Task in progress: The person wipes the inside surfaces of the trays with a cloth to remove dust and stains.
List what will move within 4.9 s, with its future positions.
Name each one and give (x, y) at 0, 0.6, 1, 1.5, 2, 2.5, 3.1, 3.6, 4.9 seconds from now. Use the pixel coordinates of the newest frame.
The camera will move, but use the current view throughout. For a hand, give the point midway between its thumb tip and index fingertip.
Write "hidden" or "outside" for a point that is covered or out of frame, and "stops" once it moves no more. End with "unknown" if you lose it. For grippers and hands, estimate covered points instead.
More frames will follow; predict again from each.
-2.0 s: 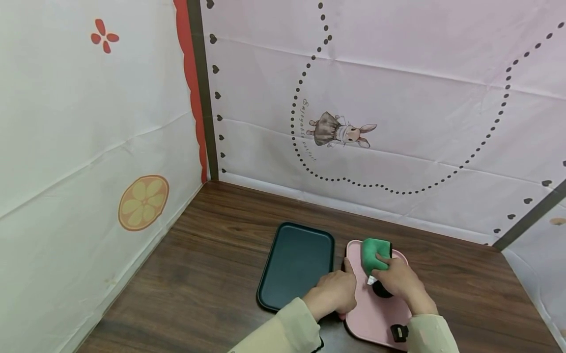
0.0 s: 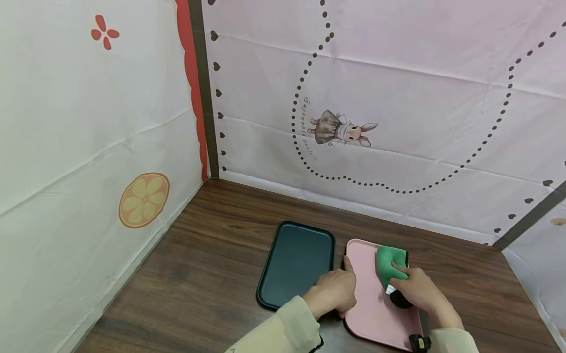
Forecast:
green cleaning cloth: (391, 265) (393, 272) (394, 278) (395, 286) (397, 293) (398, 300) (400, 309) (401, 315) (400, 324)
right hand: (376, 268) (379, 277) (380, 283) (382, 291) (384, 300) (386, 307) (390, 319) (392, 324) (394, 337)

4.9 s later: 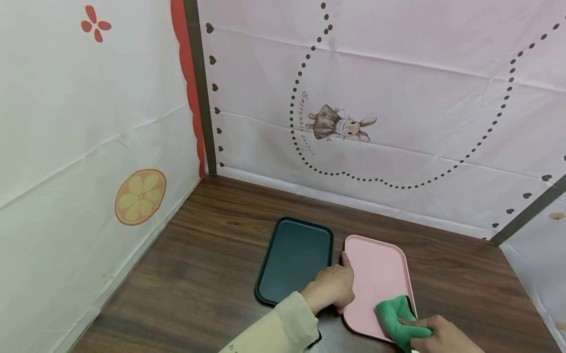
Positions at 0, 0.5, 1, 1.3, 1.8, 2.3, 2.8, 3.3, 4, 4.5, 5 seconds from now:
green cleaning cloth: (398, 320) (394, 319) (388, 318) (383, 317) (379, 316) (371, 315) (367, 313) (367, 313) (367, 308) (369, 303) (372, 297)
right hand: (392, 332) (386, 331) (381, 330) (377, 330) (372, 328) (366, 324) (358, 322) (356, 324) (350, 314) (353, 307) (355, 301)

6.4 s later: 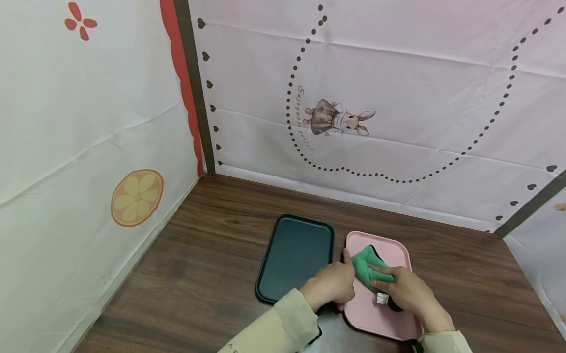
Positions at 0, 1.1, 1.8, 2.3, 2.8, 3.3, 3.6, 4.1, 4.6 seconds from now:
green cleaning cloth: (371, 269) (375, 260) (377, 263) (385, 261) (398, 257) (420, 255) (428, 256) (436, 259) (435, 265)
right hand: (354, 271) (359, 259) (363, 264) (369, 262) (382, 256) (404, 251) (414, 251) (422, 256) (421, 263)

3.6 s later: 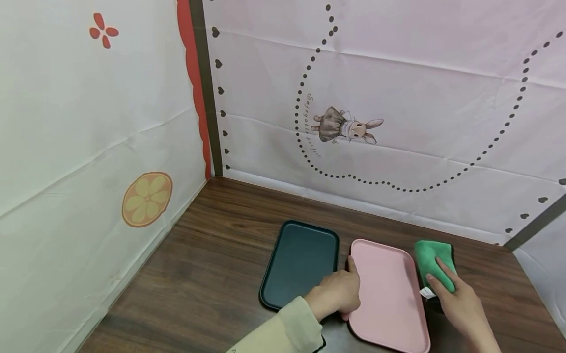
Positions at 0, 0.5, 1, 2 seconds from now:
green cleaning cloth: (435, 266) (443, 269) (442, 275) (442, 279)
right hand: (421, 260) (429, 266) (427, 273) (425, 292)

